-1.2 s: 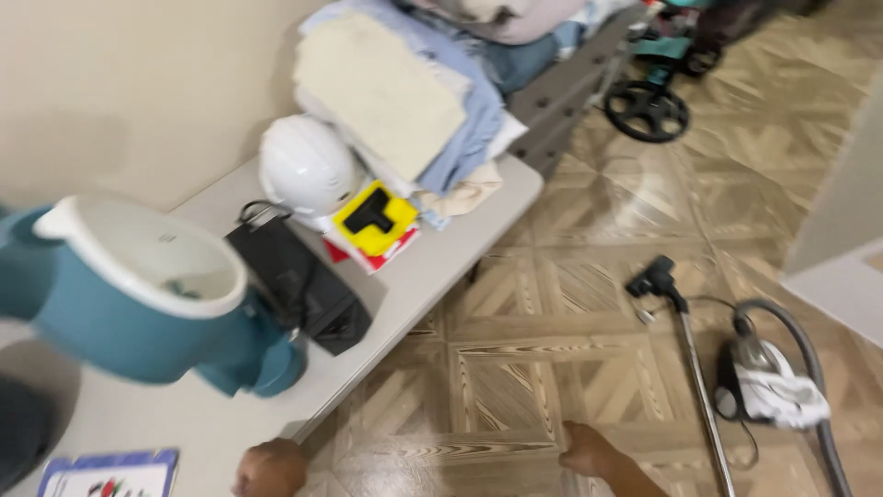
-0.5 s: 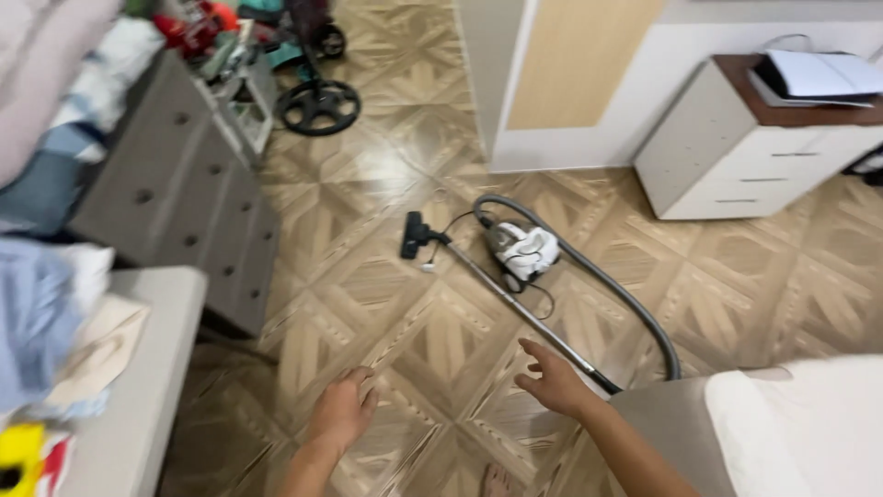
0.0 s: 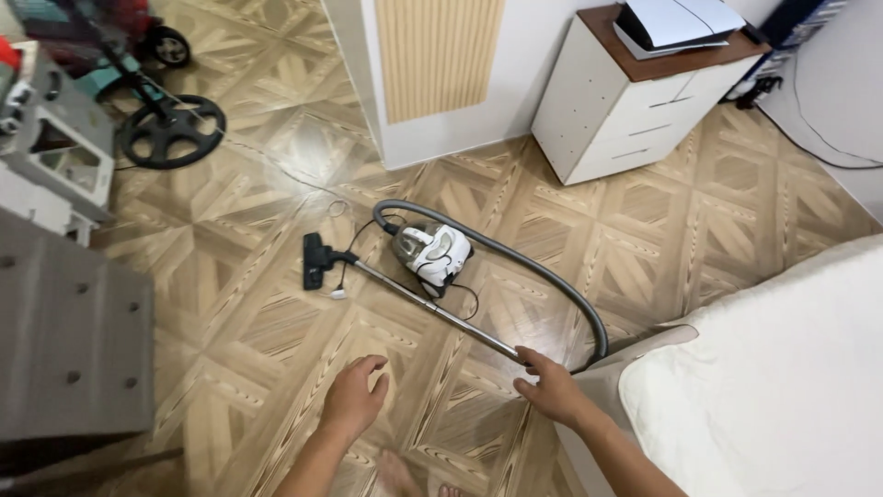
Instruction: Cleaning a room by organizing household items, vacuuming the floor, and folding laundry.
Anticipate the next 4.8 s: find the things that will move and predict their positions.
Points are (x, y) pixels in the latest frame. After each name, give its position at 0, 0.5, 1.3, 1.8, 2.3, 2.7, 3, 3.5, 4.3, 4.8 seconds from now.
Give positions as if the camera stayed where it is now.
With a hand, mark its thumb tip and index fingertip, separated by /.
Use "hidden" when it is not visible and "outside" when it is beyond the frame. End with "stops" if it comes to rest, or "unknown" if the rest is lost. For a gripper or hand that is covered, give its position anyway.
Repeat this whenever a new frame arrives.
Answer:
vacuum cleaner wand with black floor head and handle: (439, 312) (439, 312) (439, 312) (439, 312) (434, 326) (424, 292) (378, 248) (354, 195) (250, 150) (130, 93)
left hand: (386, 374)/(383, 360) (429, 279)/(429, 267) (456, 251)/(448, 243) (464, 243)/(452, 244) (433, 249)/(428, 242) (416, 272)/(417, 256) (397, 267)/(400, 242) (372, 205)/(365, 188) (286, 171)/(263, 147) (166, 121)/(138, 96)
right hand: (516, 381)/(517, 346) (482, 302)/(486, 281) (480, 265)/(484, 262) (494, 333)/(498, 325) (517, 376)/(513, 361) (482, 331)/(481, 329) (415, 281)/(415, 281) unknown

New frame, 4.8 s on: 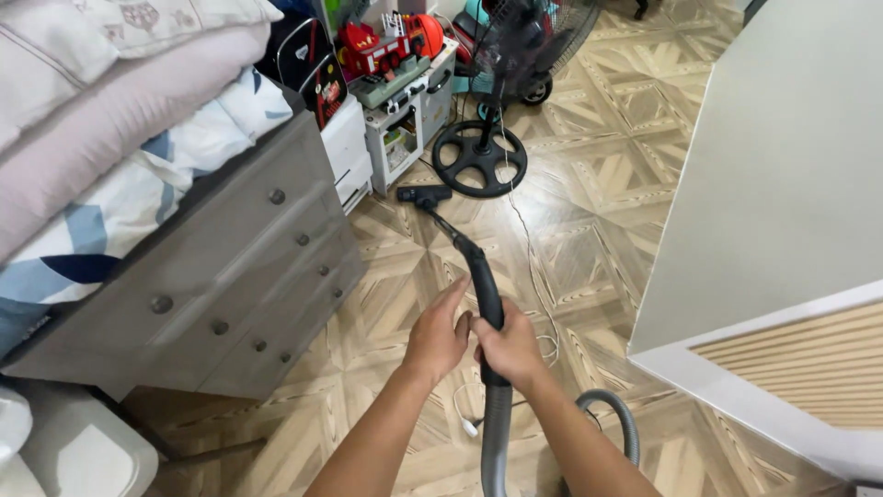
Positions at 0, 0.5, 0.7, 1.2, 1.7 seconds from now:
vacuum cleaner wand with black floor head and handle: (462, 244) (474, 321) (508, 400) outside outside
left hand: (467, 314)/(466, 272) (481, 387)/(488, 324) (538, 453)/(547, 415) outside outside
right hand: (474, 318)/(481, 313) (507, 442)/(518, 432) outside outside outside

